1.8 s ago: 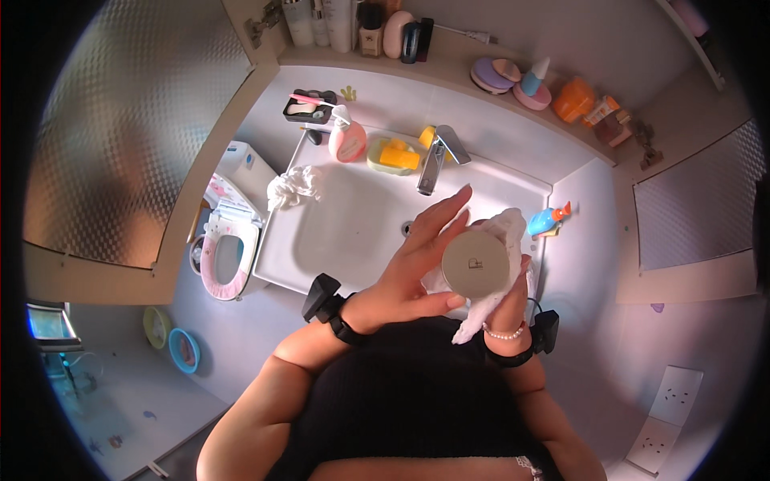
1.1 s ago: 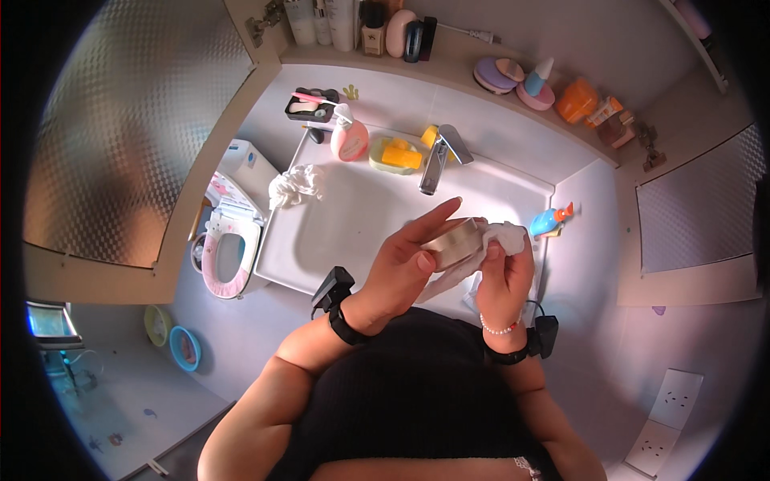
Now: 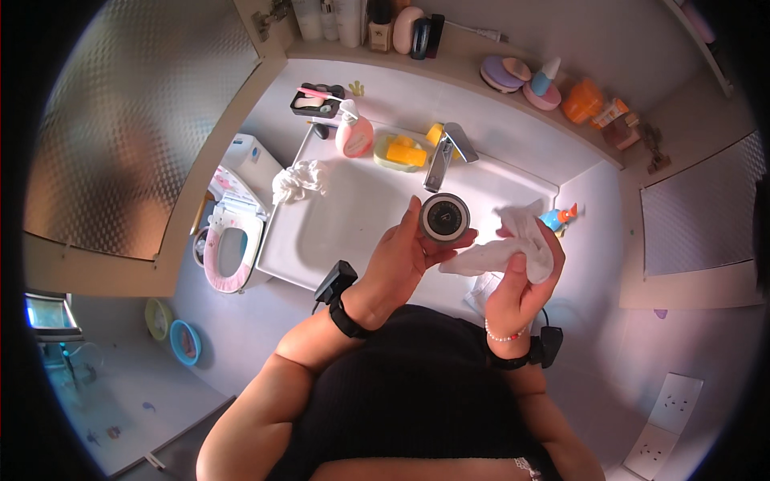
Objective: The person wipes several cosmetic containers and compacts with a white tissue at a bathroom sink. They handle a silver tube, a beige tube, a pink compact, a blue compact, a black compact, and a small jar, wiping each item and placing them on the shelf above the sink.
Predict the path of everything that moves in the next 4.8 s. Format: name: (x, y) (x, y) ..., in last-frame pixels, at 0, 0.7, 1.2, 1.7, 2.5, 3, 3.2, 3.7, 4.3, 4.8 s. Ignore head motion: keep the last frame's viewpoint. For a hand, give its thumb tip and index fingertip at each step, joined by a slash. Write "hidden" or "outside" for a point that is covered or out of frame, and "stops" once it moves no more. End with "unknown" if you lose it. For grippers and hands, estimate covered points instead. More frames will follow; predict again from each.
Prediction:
small round gold jar: (444, 219) (443, 211) (446, 215) (459, 119) (458, 64) (458, 56) stops
white tissue: (515, 249) (466, 236) (473, 232) (472, 174) (461, 114) (456, 129) (457, 158) (436, 245) (404, 252) (414, 217)
left hand: (412, 201)/(454, 213) (405, 195)/(448, 203) (448, 245)/(440, 184) (462, 152)/(433, 99) (452, 90)/(440, 75) (438, 111)/(439, 98) (450, 167)/(450, 141) (428, 247)/(428, 240) (399, 248)/(397, 245) (414, 240)/(414, 211)
right hand: (503, 260)/(528, 223) (460, 257)/(452, 235) (476, 241)/(470, 219) (468, 166)/(486, 128) (453, 119)/(475, 84) (454, 131)/(463, 112) (462, 156)/(465, 142) (449, 222)/(451, 215) (421, 263)/(429, 244) (421, 223)/(404, 217)

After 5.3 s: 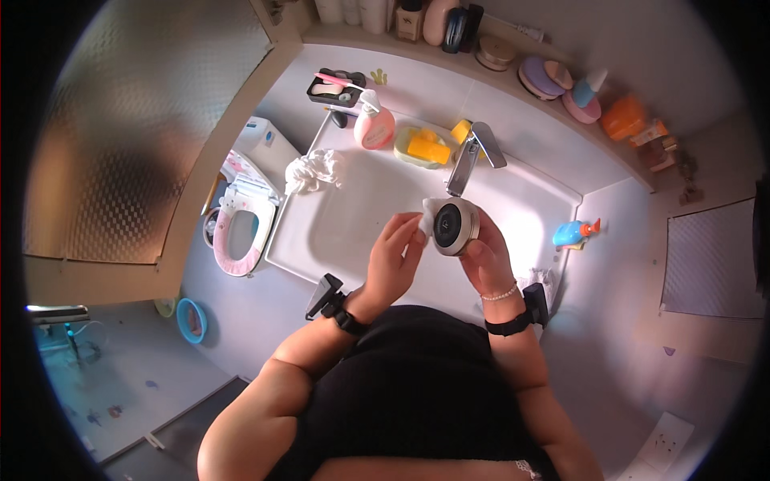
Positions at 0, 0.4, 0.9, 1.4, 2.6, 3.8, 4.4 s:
round gold compact: (456, 227) (453, 234) (428, 247) (420, 226) (434, 255) (466, 270) (467, 274)
white tissue: (428, 218) (428, 229) (466, 239) (506, 250) (454, 256) (482, 276) (484, 285)
left hand: (421, 232)/(427, 217) (430, 258)/(431, 210) (399, 283)/(418, 204) (372, 218)/(427, 199) (416, 280)/(447, 212) (466, 310)/(466, 227) (461, 301)/(472, 226)
right hand: (468, 246)/(453, 203) (448, 264)/(463, 205) (457, 265)/(458, 236) (540, 240)/(529, 241) (438, 300)/(449, 286) (476, 290)/(483, 259) (478, 303)/(483, 263)

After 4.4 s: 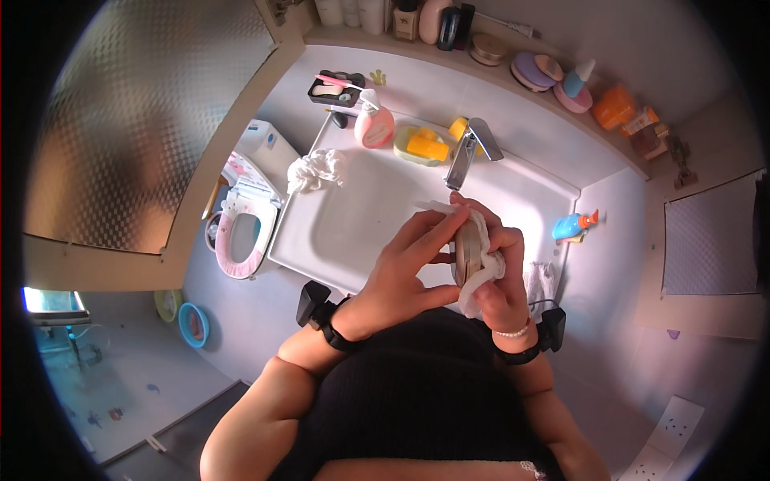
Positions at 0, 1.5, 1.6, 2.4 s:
round gold compact: (467, 255) (459, 261) (461, 267) (447, 270)
white tissue: (484, 265) (480, 247) (483, 259) (479, 258)
left hand: (461, 285)/(470, 208) (462, 314)/(461, 217) (463, 318)/(465, 226) (451, 329)/(458, 223)
right hand: (479, 282)/(482, 244) (465, 279)/(471, 203) (469, 267)/(465, 210) (475, 247)/(464, 219)

